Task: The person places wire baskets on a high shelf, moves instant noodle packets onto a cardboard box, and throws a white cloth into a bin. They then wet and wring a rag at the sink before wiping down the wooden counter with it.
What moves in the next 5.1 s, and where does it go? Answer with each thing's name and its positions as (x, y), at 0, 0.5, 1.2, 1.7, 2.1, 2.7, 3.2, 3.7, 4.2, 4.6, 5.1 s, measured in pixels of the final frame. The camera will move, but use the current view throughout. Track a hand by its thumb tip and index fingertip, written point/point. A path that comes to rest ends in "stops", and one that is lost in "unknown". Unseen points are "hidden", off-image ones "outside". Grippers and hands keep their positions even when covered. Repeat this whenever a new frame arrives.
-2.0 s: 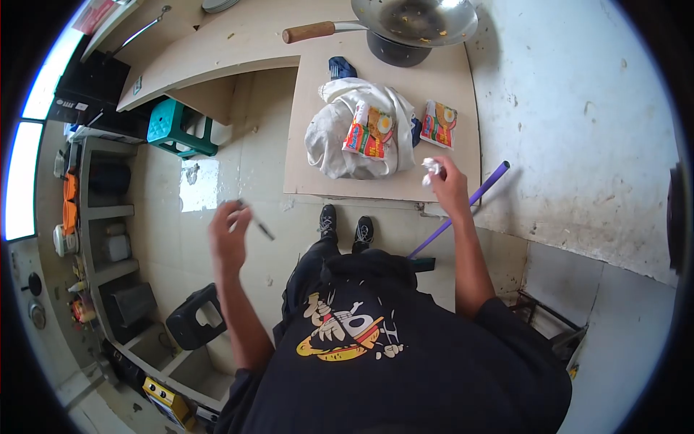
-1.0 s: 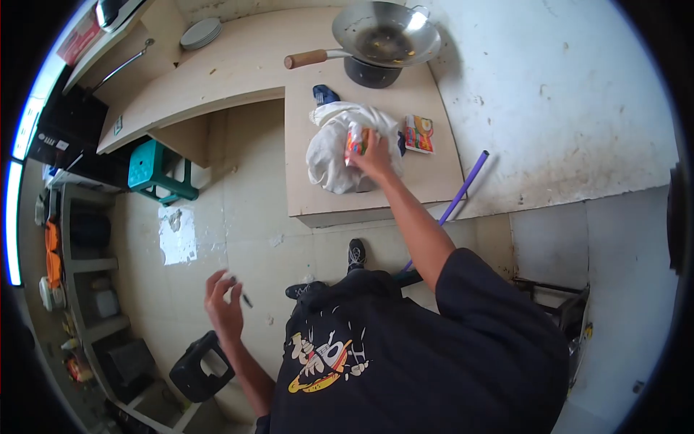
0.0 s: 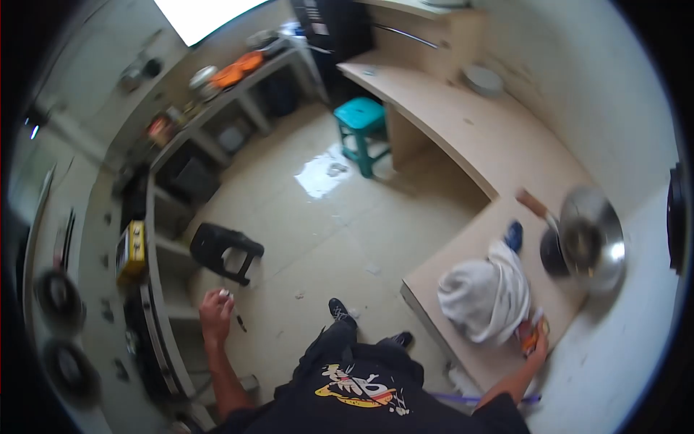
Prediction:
crumpled white tissue: (224, 294) (194, 276) (172, 241) (161, 176) (156, 153) (165, 157) hidden hidden hidden hidden hidden
instant noodle packet: (530, 337) (541, 271) (211, 224) (204, 151) (185, 132) (203, 117) (206, 108) (232, 65) (261, 44) (297, 2) outside
instant noodle packet: (527, 341) (540, 277) (205, 224) (200, 151) (182, 133) (200, 118) (217, 89) (236, 59) (267, 40) (305, 3) outside
left hand: (231, 302)/(228, 297) (201, 280)/(197, 280) (176, 243)/(174, 244) (164, 176)/(162, 177) (158, 153)/(157, 153) (173, 158)/(171, 158) (205, 113)/(211, 115) (226, 67)/(235, 60) (254, 41)/(266, 38) (273, 44)/(282, 45) (270, 84)/(271, 87)
right hand: (541, 322)/(534, 326) (536, 258)/(564, 265) (203, 212)/(212, 210) (198, 143)/(203, 142) (180, 125)/(185, 125) (201, 110)/(207, 111) (204, 101)/(211, 101) (222, 61)/(241, 57) (253, 43)/(270, 38) outside outside

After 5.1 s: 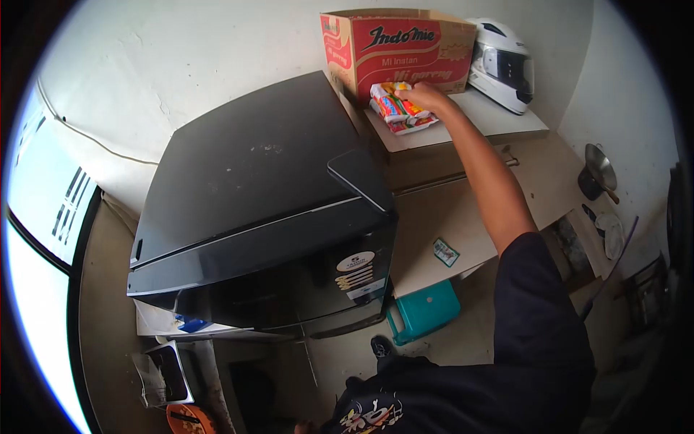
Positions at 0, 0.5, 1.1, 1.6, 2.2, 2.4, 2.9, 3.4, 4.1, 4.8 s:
instant noodle packet: (406, 120) (389, 115) (409, 119) stops
small green sachet: (446, 252) (446, 252) (446, 252) (444, 257) (380, 332) (334, 413) outside outside hidden hidden
left hand: (311, 411)/(309, 410) (317, 413)/(318, 413) (314, 415)/(315, 413) (306, 414)/(307, 414) (330, 415)/(321, 409) outside outside outside outside outside
right hand: (397, 94)/(408, 100) (403, 119)/(399, 92) (462, 133)/(466, 118) (444, 274)/(444, 261) (394, 332)/(392, 329) (337, 404)/(332, 404) outside outside outside outside

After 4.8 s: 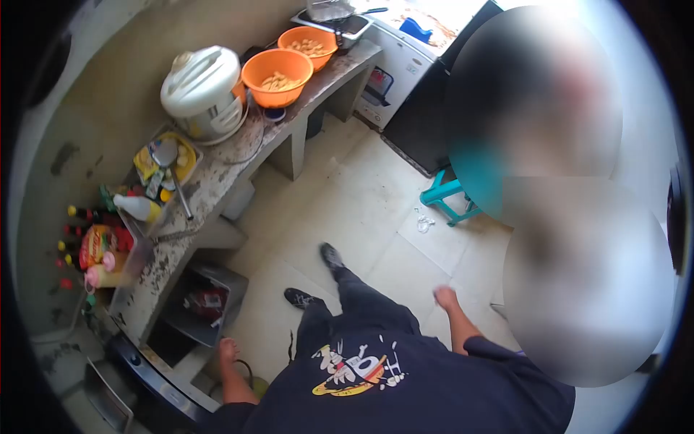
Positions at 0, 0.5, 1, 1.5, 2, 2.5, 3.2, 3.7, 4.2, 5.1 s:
steel wok with wooden handle: (597, 270) (597, 270) (597, 270) (597, 270) (597, 270) (597, 270) (599, 283) (595, 320) (585, 328) (550, 373)
black cooking pot: (584, 269) (584, 269) (584, 269) (584, 269) (584, 269) (584, 269) (584, 269) (587, 277) (575, 312) (545, 361)
left hand: (234, 338)/(235, 336) (355, 269)/(353, 267) (483, 275)/(480, 271) (504, 279)/(494, 274) (524, 270)/(521, 269) (535, 248)/(532, 246) (593, 262)/(589, 259) (593, 270)/(591, 269) (580, 300)/(579, 302) (544, 359)/(542, 359)
right hand: (433, 290)/(434, 293) (442, 346)/(444, 351) (448, 350)/(446, 351) (459, 354)/(459, 352) (496, 336)/(494, 335) (587, 297)/(585, 293) (602, 288)/(598, 290) (601, 300)/(594, 306) (589, 298)/(581, 306) (559, 346)/(552, 347)

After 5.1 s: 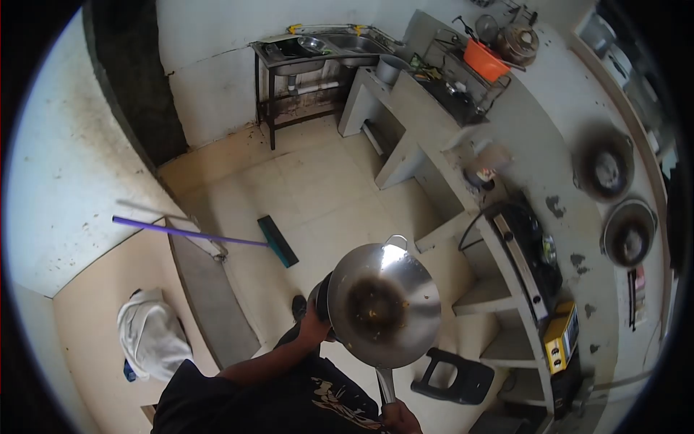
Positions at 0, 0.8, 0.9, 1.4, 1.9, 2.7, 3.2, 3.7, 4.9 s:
steel wok with wooden handle: (383, 305) (352, 132) (346, 120) (308, 105) (272, 143) (262, 155) stops
black cooking pot: (323, 302) hidden hidden hidden hidden hidden hidden (264, 179) (264, 179)
left hand: (334, 318)/(313, 297) (319, 182)/(313, 178) (319, 173)/(312, 170) (294, 148)/(286, 151) (271, 179)/(268, 181) (272, 183)/(271, 185) (344, 193)/(337, 197) unknown
right hand: (389, 415)/(381, 404) (407, 190)/(401, 188) (406, 169)/(397, 166) (362, 128)/(354, 131) (319, 154)/(312, 153) (302, 163)/(298, 161) (334, 152)/(330, 153) unknown

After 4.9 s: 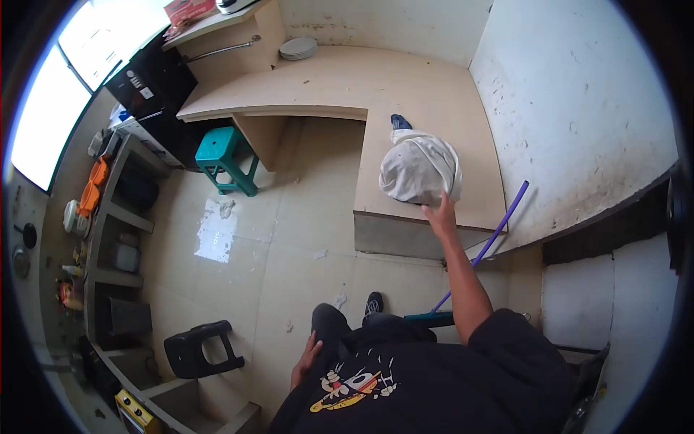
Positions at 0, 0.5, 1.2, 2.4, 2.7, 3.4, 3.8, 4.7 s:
large white cloth: (420, 168) (437, 155) (487, 188) (270, 237) (240, 285) (272, 405) (256, 427) (121, 317)
olive-brown rag: hidden (404, 186) (404, 186) (400, 181) (390, 183) (239, 315) (160, 427) outside
left hand: (319, 342)/(314, 332) (285, 266)/(285, 263) (383, 207)/(398, 155) (255, 245)/(256, 242) (253, 311)/(252, 311) (261, 419)/(257, 419) outside (106, 332)/(106, 325)
right hand: (423, 211)/(441, 191) (466, 146)/(470, 139) (583, 227)/(602, 216) (405, 185)/(409, 186) (380, 178)/(385, 176) (221, 336)/(227, 327) outside/(136, 433) (160, 286)/(148, 267)

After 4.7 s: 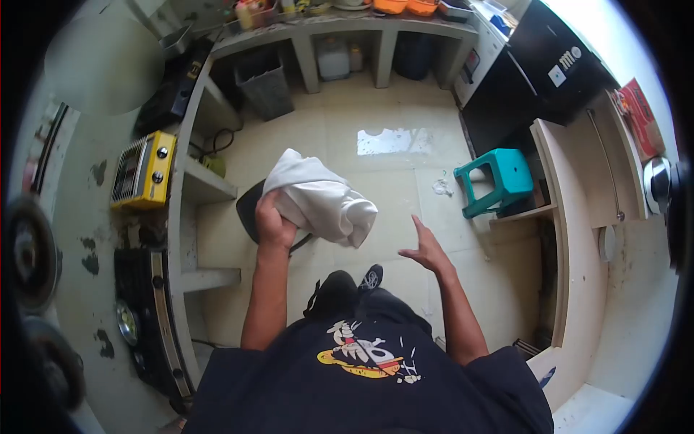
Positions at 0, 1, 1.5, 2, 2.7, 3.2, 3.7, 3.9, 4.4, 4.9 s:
large white cloth: (320, 200) (301, 98) (248, 34) (248, 47) (266, 53) hidden hidden hidden hidden hidden
left hand: (276, 188)/(287, 174) (267, 87)/(276, 84) (225, 40)/(231, 37) (231, 52)/(237, 51) (282, 74)/(283, 79) (338, 73)/(335, 76) (389, 116)/(384, 124) (416, 126)/(402, 132) (456, 169)/(454, 168) (496, 237)/(493, 239)
right hand: (399, 252)/(414, 215) (321, 75)/(313, 83) (366, 62)/(365, 64) (367, 92)/(369, 95) (286, 119)/(289, 124) (285, 178)/(286, 180) (386, 179)/(389, 184) (415, 208)/(418, 213) (357, 203)/(353, 207) (423, 345)/(421, 346)

